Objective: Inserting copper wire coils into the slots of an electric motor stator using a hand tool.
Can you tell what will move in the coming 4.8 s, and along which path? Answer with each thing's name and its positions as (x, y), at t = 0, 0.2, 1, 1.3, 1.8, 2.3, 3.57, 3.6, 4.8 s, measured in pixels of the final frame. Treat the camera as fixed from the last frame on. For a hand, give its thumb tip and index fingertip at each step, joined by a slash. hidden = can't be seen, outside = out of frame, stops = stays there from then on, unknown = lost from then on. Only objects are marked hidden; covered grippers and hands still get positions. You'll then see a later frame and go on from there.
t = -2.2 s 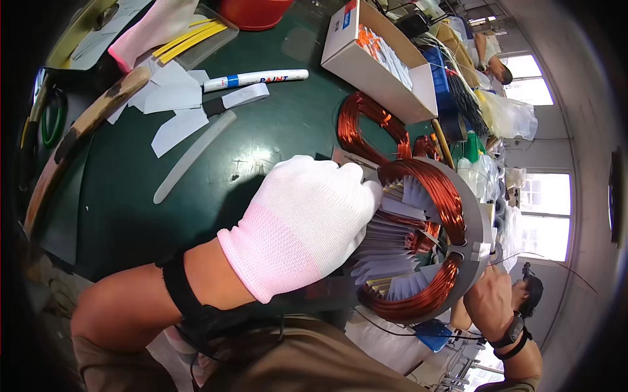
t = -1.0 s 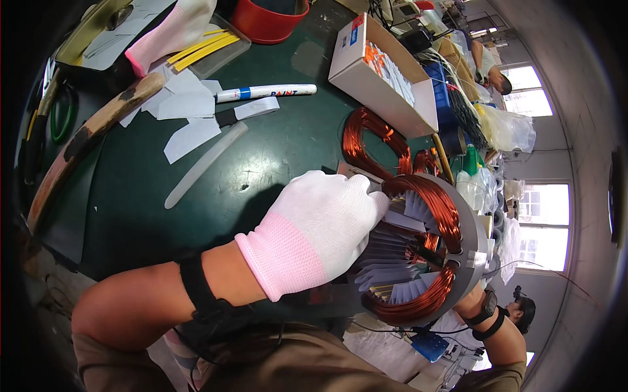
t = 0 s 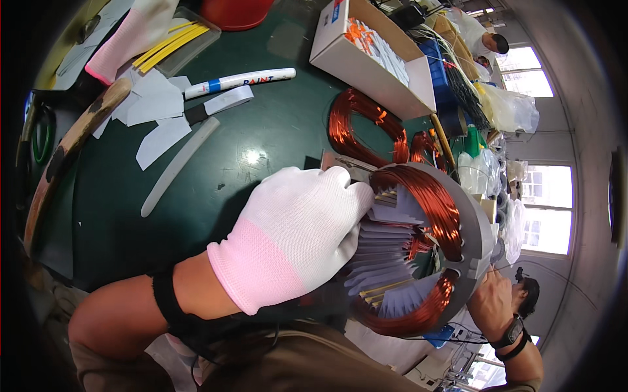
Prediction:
steel motor stator with copper windings: (420, 249) (415, 243) (420, 251) (419, 252) (420, 251) (419, 250) (416, 243) (417, 244) (393, 232)
left hand: (343, 225)/(348, 208) (340, 221)/(345, 203) (346, 225)/(349, 205) (344, 229)/(346, 207) (346, 227)/(351, 207) (343, 224)/(342, 203) (334, 216)/(338, 199) (333, 217)/(338, 200) (328, 207)/(332, 189)
right hand: (469, 282)/(472, 275) (472, 281)/(474, 277) (464, 284)/(464, 270) (462, 284)/(462, 271) (457, 281)/(455, 266) (463, 283)/(464, 270) (455, 267)/(449, 249) (457, 269)/(451, 251) (440, 256)/(448, 251)

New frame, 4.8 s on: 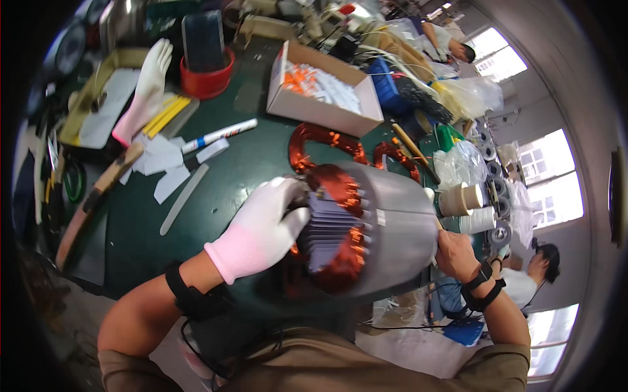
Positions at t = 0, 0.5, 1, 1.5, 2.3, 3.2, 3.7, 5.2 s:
steel motor stator with copper windings: (368, 230) (307, 213) (237, 221) (282, 228) (269, 246) (265, 262) (258, 268) (393, 250)
left hand: (299, 214)/(300, 200) (281, 218)/(286, 191) (208, 224)/(222, 214) (198, 216)/(210, 206) (195, 228)/(202, 218) (171, 258)/(171, 243) (169, 270)/(167, 255) (285, 288)/(287, 281)
right hand: (429, 248)/(436, 240) (379, 226)/(378, 219) (360, 223)/(360, 218) (345, 218)/(348, 215) (344, 199)/(345, 191) (367, 251)/(373, 224) (362, 257)/(368, 227) (450, 212)/(448, 193)

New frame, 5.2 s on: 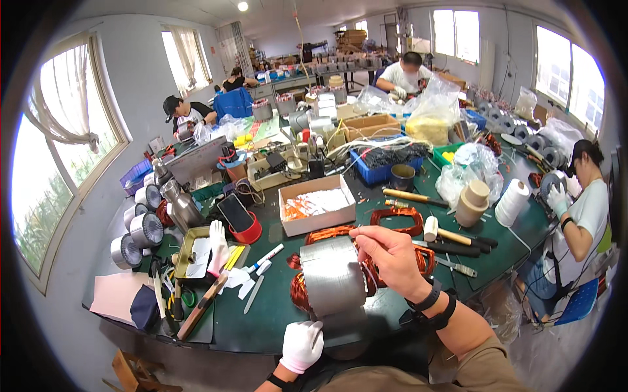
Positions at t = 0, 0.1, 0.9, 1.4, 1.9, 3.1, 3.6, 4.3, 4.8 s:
white work glove with pink cuff: (218, 248) (218, 248) (218, 248) (218, 248) (218, 248) (218, 248) (216, 243) (351, 310) (438, 311)
left hand: (322, 332)/(321, 327) (322, 333)/(321, 325) (351, 329)/(344, 311) (342, 335)/(335, 320) (294, 327)/(294, 323) (289, 334)/(292, 324) (225, 272)/(217, 262) (367, 338)/(366, 327) (410, 343)/(412, 334)
right hand: (357, 244)/(351, 234) (363, 225)/(356, 218) (430, 145)/(424, 133) (378, 312)/(373, 293) (371, 313)/(371, 307) (444, 279)/(443, 273) (416, 306)/(413, 299) (374, 335)/(381, 319) (412, 334)/(417, 327)

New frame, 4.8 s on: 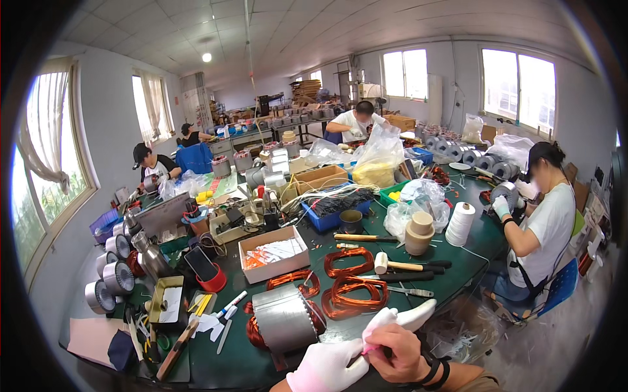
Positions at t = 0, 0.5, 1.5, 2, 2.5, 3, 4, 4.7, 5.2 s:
white work glove with pink cuff: (388, 325) (360, 332) (365, 348) (369, 335) (373, 328) (376, 324) (388, 320) (384, 308) (390, 313)
left hand: (368, 357)/(369, 350) (359, 345)/(364, 351) (365, 344)/(371, 344) (370, 344)/(371, 337) (391, 369)/(378, 373) (399, 373)/(384, 374) (393, 373)/(387, 374) (403, 345)/(396, 346) (409, 328)/(396, 312)
right hand: (368, 349)/(368, 340) (357, 349)/(356, 341) (374, 335)/(373, 322) (383, 352)/(377, 343) (362, 328)/(356, 317) (355, 330)/(346, 317) (369, 306)/(362, 292) (377, 298)/(370, 280) (372, 322)/(366, 299)

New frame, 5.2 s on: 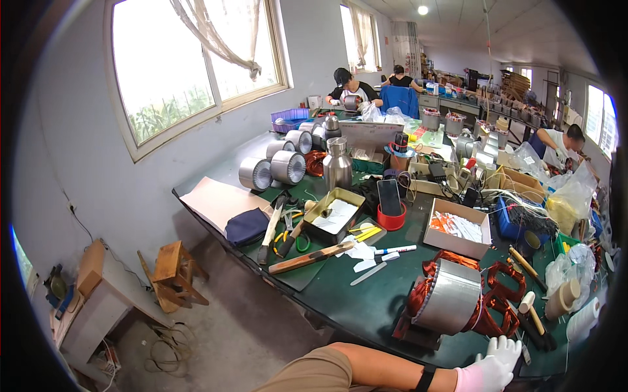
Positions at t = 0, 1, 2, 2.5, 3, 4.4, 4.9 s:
steel motor stator with copper windings: (448, 297) (448, 297) (448, 297) (448, 297) (448, 297) (393, 296) (383, 295)
flat metal slot tool: (522, 346) (522, 346) (522, 346) (522, 346) (522, 346) (519, 348) (461, 317)
white work glove with pink cuff: (506, 353) (514, 374) outside (491, 369) (503, 378) hidden hidden
left hand: (505, 377)/(512, 355) outside outside (470, 371)/(486, 327) outside (348, 300)/(348, 297) (338, 300)/(339, 297)
right hand: (483, 349)/(499, 325) (545, 356)/(534, 343) outside/(436, 360) (461, 373)/(493, 336) (539, 355)/(520, 352) (528, 358)/(533, 355) (462, 332)/(463, 336)

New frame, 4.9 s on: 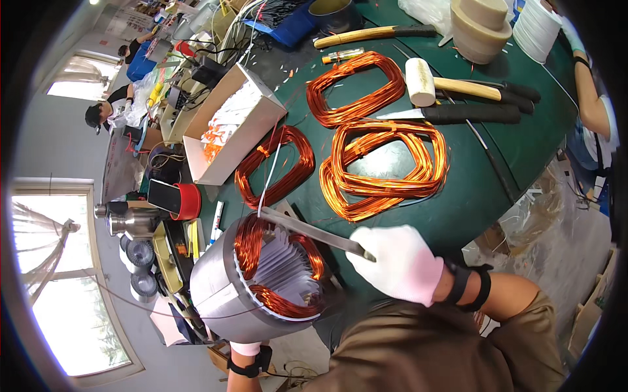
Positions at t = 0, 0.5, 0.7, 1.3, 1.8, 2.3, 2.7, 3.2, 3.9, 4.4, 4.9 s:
steel motor stator with copper windings: (255, 279) (258, 289) (259, 293) (260, 310) (255, 321) (255, 321) (260, 290) (275, 273) (259, 278) (260, 278) (259, 284)
flat metal slot tool: (329, 238) (371, 228) (351, 233) (341, 229) (324, 231) (331, 234) (336, 237) (239, 89) (381, 190) (376, 227) (368, 244)
left hand: (249, 314)/(247, 309) (250, 309)/(248, 304) (249, 309)/(247, 305) (259, 309)/(256, 304) (264, 314)/(261, 308) (261, 324)/(257, 317) (272, 313)/(268, 306) (269, 300)/(262, 292) (189, 306)/(198, 280) (235, 314)/(207, 313) (242, 315)/(227, 304)
right hand: (350, 258)/(361, 254) (430, 227)/(402, 200) (410, 228)/(378, 220) (402, 220)/(361, 225) (383, 235)/(344, 226) (303, 260)/(307, 241) (372, 244)/(392, 230) (272, 81)/(238, 73) (429, 207)/(415, 181) (422, 234)/(409, 213) (427, 234)/(387, 236)

